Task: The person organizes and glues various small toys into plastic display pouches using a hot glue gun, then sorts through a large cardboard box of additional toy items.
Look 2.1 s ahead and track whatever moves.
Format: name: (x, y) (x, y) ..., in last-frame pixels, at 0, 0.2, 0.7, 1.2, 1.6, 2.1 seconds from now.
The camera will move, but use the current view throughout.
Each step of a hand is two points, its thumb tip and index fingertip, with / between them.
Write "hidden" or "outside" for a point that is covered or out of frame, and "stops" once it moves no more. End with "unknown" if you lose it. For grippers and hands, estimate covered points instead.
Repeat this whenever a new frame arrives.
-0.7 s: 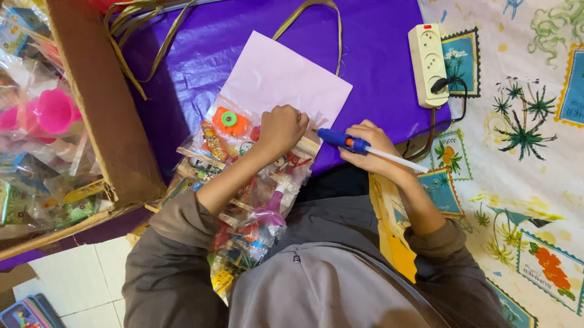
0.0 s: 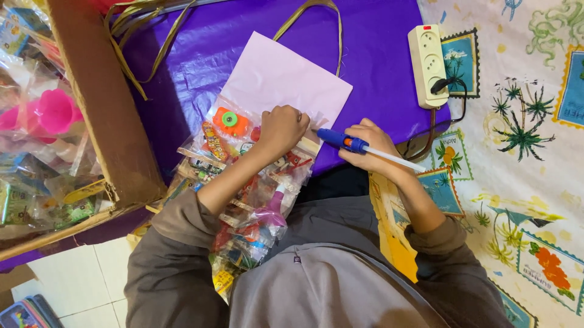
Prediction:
blue hot glue gun: (346, 142) (346, 142) (346, 142) (346, 143) (344, 141) (381, 141)
left hand: (302, 116)/(297, 132) (303, 118)/(297, 131) (303, 118)/(297, 130) (304, 119)/(297, 130) (309, 123)/(300, 129) (313, 140)/(309, 133)
right hand: (339, 153)/(353, 150) (341, 154)/(355, 150) (341, 152)/(356, 151) (342, 152)/(357, 154) (341, 151)/(360, 154) (370, 154)/(384, 156)

